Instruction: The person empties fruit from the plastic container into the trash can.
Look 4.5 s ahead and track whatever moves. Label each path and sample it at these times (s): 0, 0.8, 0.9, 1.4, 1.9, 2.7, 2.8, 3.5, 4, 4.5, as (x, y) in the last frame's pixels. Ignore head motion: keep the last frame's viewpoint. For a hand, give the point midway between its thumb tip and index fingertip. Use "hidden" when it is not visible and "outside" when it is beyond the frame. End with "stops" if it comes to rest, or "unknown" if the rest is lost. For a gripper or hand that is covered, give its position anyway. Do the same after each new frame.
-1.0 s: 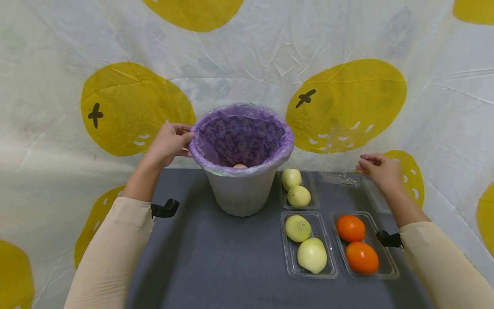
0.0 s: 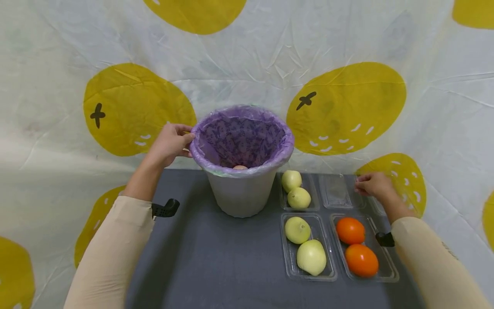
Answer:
right hand: (363, 184) (364, 189) (364, 189) (362, 181) (341, 180) (322, 183) (321, 183) (316, 190) (316, 193) (317, 187)

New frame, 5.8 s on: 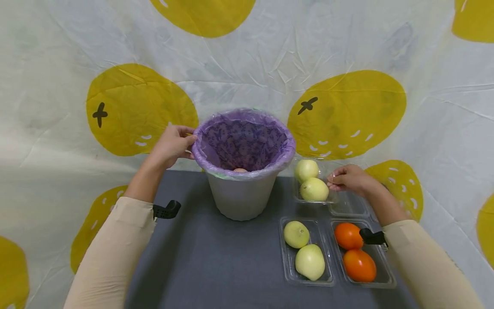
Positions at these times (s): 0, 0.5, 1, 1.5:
clear plastic onion container: (314, 181) (322, 171) (331, 152) hidden
pale yellow onion: (306, 170) (315, 158) (323, 139) hidden
pale yellow onion: (314, 190) (323, 179) (333, 161) hidden
right hand: (334, 180) (345, 170) (354, 151) unknown

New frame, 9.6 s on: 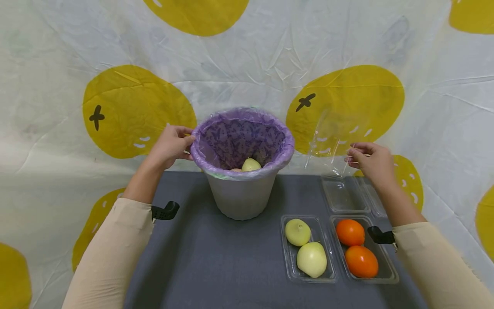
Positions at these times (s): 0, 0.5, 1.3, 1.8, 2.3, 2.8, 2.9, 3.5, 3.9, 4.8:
clear plastic onion container: (327, 146) (312, 175) (302, 193) stops
right hand: (356, 148) (336, 172) (325, 188) (321, 191) (321, 190) (330, 186) (333, 187) (356, 202) (370, 213) (384, 240)

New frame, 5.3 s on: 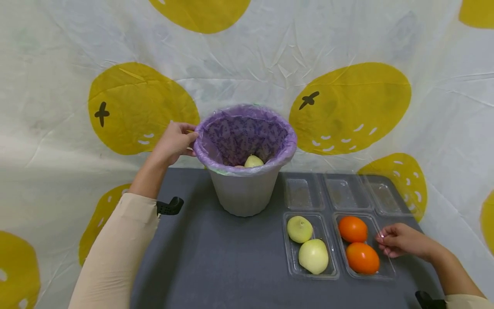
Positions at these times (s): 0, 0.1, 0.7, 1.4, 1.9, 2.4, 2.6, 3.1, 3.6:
clear plastic tomato container: (364, 245) (365, 244) (368, 241) (364, 223) (356, 207) (349, 186) (346, 179) (343, 155) hidden
orange-red tomato: (353, 229) (353, 229) (354, 225) (351, 207) (343, 193) (335, 171) (331, 164) (330, 141) hidden
orange-red tomato: (363, 258) (363, 258) (366, 255) (363, 237) (355, 220) (349, 197) (346, 190) (346, 166) hidden
right hand: (384, 244) (384, 244) (386, 238) (384, 219) (376, 204) (370, 182) (367, 174) (366, 151) unknown

